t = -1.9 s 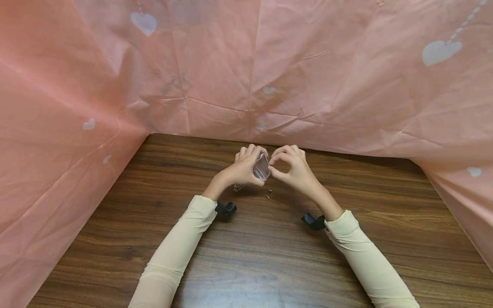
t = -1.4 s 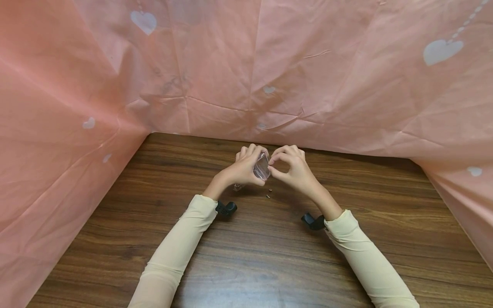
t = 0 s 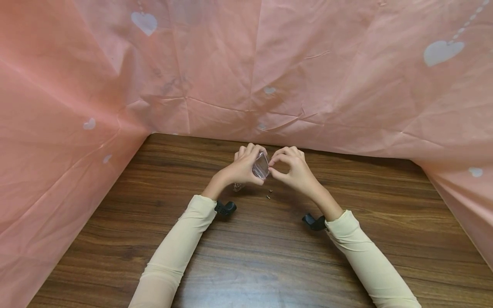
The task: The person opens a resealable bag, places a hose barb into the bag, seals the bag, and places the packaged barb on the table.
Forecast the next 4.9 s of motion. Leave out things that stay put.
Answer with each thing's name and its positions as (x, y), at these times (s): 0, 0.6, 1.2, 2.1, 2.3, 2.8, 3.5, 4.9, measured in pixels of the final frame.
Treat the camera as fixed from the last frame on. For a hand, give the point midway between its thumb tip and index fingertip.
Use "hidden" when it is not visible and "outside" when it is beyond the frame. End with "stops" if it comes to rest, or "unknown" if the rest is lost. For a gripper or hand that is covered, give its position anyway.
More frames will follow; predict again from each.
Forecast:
right hand: (274, 168) (276, 174) (277, 183) (274, 197) (273, 197) (272, 199) (274, 199) (279, 190)

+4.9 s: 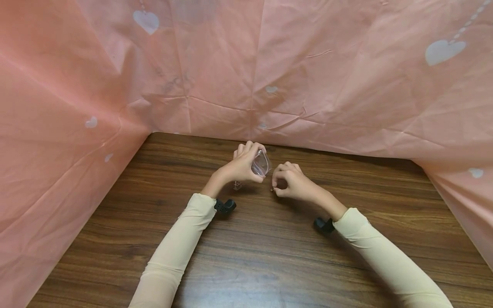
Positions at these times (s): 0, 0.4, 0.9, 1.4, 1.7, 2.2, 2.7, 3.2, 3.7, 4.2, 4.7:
small metal hose barb: (273, 188) (276, 181) (278, 173) (277, 168) (276, 166) (273, 164) (270, 163) (268, 165) (268, 165) hidden hidden
right hand: (280, 189) (282, 183) (284, 175) (284, 169) (282, 167) (279, 165) (276, 165) (274, 165) (274, 166) (275, 165) (277, 163)

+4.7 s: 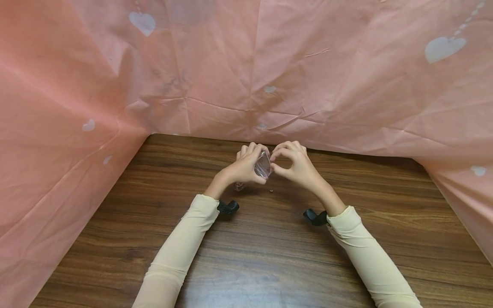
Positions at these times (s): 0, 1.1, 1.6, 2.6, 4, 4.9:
right hand: (276, 164) (285, 175) (283, 183) (278, 192) stops

